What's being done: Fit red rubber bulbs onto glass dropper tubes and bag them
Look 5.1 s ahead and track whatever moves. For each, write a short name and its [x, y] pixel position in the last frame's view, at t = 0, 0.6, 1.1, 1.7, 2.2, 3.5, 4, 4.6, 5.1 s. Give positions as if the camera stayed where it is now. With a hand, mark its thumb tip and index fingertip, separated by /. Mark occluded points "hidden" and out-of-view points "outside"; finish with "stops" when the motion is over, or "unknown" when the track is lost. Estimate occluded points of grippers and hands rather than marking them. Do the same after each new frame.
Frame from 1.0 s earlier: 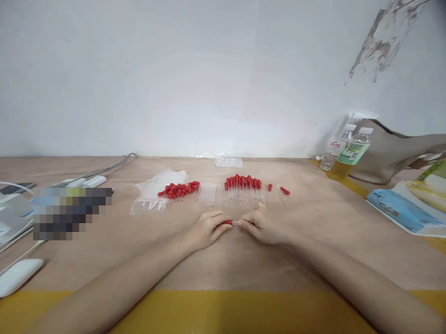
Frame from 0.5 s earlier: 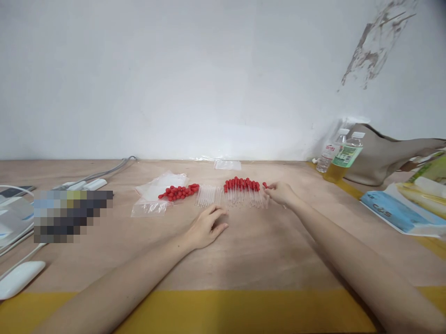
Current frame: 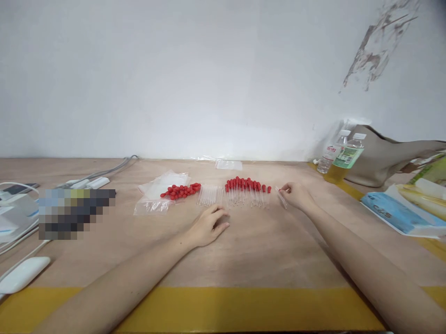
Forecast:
red rubber bulb: hidden hidden hidden [215, 193] [224, 209] [227, 219] [264, 182] [267, 190] [267, 190]
clear glass dropper tube: [282, 199] [276, 198] [277, 195] [247, 204] [238, 210] [236, 219] [270, 189] [268, 200] [268, 200]
left hand: [228, 224]/[232, 217] [214, 204]/[212, 206] [205, 181]/[199, 183] [215, 193]/[215, 193] [228, 214]/[228, 211] [232, 222]/[232, 223] [224, 219]/[227, 212] [225, 220]/[227, 218] [225, 220]/[227, 217]
right hand: [281, 192]/[282, 192] [276, 201]/[279, 206] [279, 196]/[281, 199] [253, 208]/[245, 205] [244, 214]/[239, 214] [237, 216]/[240, 226] [267, 187]/[266, 191] [271, 187]/[272, 189] [277, 196]/[282, 200]

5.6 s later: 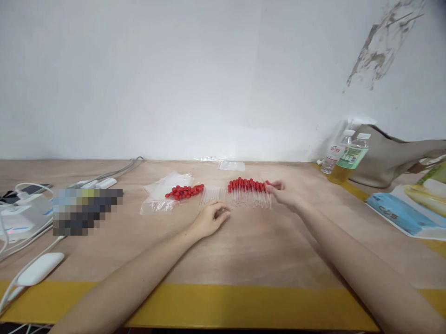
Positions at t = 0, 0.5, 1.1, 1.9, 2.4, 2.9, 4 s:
glass dropper with red bulb: [268, 183] [229, 202] [241, 209] [242, 214] [242, 216] [240, 219] [244, 203]
left hand: [230, 213]/[231, 209] [228, 200]/[231, 207] [222, 213]/[232, 206] [225, 219]/[237, 212] [221, 222]/[236, 214] [225, 223]/[237, 217] [235, 222]/[234, 196]
right hand: [266, 186]/[267, 190] [229, 207]/[232, 205] [245, 212]/[240, 208] [245, 218]/[240, 214] [245, 219]/[241, 218] [243, 223]/[238, 221] [244, 206]/[245, 198]

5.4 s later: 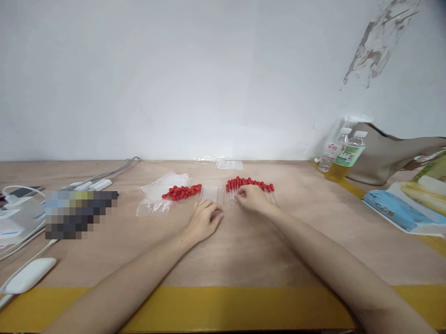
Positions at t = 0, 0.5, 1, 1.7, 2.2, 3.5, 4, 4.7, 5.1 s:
red rubber bulb: hidden hidden hidden [176, 185] [220, 213] [228, 222] stops
clear glass dropper tube: hidden hidden hidden [251, 205] [243, 211] [242, 220] [242, 219] [241, 222] [242, 223]
left hand: [221, 214]/[221, 212] [185, 188]/[182, 184] [182, 187]/[185, 186] [181, 184]/[181, 182] [230, 215]/[226, 213] [235, 225]/[235, 227] [236, 225]/[237, 220] [235, 226]/[235, 232] [237, 227]/[235, 233]
right hand: [237, 194]/[238, 197] [229, 198]/[227, 195] [227, 195]/[228, 196] [258, 211]/[250, 208] [253, 214]/[246, 213] [246, 220]/[242, 221] [246, 218]/[243, 222] [245, 223]/[246, 229] [243, 222]/[246, 231]

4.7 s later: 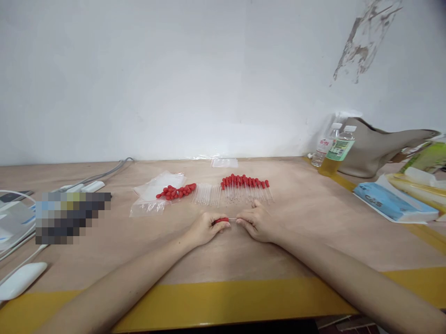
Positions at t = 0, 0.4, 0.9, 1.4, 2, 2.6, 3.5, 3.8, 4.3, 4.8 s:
red rubber bulb: [222, 220] [222, 220] [263, 176] [266, 183] [266, 183] [266, 183] hidden hidden hidden hidden
clear glass dropper tube: [236, 219] [236, 219] [272, 182] [269, 193] hidden hidden hidden hidden hidden hidden
red rubber bulb: hidden hidden hidden hidden hidden hidden [218, 207] [220, 207] [221, 212] [225, 222]
clear glass dropper tube: hidden hidden hidden hidden hidden [218, 196] [237, 208] [235, 209] [235, 213] [238, 219]
left hand: [229, 223]/[230, 229] [232, 223]/[230, 230] [222, 220]/[224, 214] [222, 221]/[224, 218] [197, 196]/[195, 195] [183, 189]/[186, 189] [223, 210]/[220, 206] [223, 209]/[225, 205] [226, 214]/[228, 218] [229, 223]/[234, 226]
right hand: [240, 220]/[241, 225] [237, 218]/[241, 227] [270, 182]/[268, 181] [269, 190]/[267, 188] [226, 195]/[228, 197] [218, 198]/[220, 194] [244, 211]/[242, 213] [242, 213]/[240, 215] [242, 216]/[239, 218] [244, 218]/[241, 220]

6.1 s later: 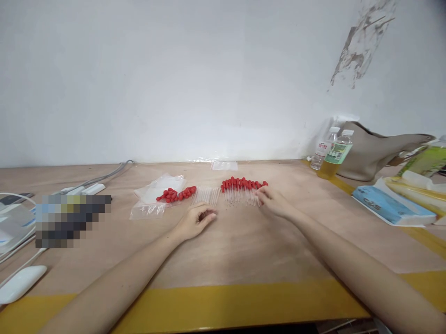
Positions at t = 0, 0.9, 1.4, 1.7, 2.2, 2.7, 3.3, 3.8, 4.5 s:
red rubber bulb: hidden hidden hidden hidden [179, 192] [219, 211] [221, 212] [222, 222] [220, 223]
clear glass dropper tube: hidden hidden hidden [216, 197] [242, 194] [238, 210] [235, 214] [236, 222] [234, 222]
left hand: [216, 215]/[218, 212] [192, 193]/[191, 201] [188, 192]/[190, 189] [184, 189]/[187, 185] [182, 190]/[186, 187] [223, 214]/[221, 204] [226, 216]/[226, 213] [227, 225]/[230, 213] [227, 226]/[228, 212]
right hand: [258, 192]/[258, 200] [236, 197]/[238, 201] [218, 197]/[218, 192] [216, 198]/[218, 193] [246, 199]/[247, 201] [246, 213]/[239, 210] [241, 218]/[235, 216] [241, 223]/[234, 220] [236, 222]/[239, 227]

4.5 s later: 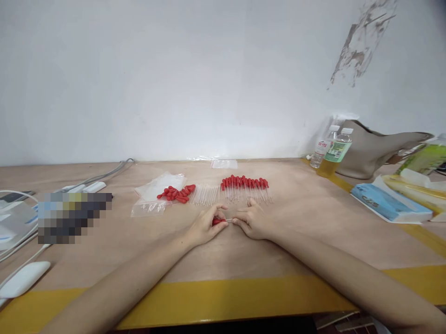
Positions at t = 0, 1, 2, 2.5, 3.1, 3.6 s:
red rubber bulb: [220, 221] [219, 215] [260, 183] hidden hidden hidden
clear glass dropper tube: [233, 220] [234, 215] [261, 193] hidden hidden hidden
left hand: [227, 223]/[227, 210] [224, 218]/[224, 203] [209, 209]/[208, 214] [196, 196]/[193, 197] [187, 191]/[187, 190] [186, 190]/[192, 186]
right hand: [235, 220]/[238, 225] [238, 214]/[240, 221] [257, 187]/[257, 187] [235, 194]/[234, 195] [213, 196]/[215, 192] [215, 189]/[217, 190]

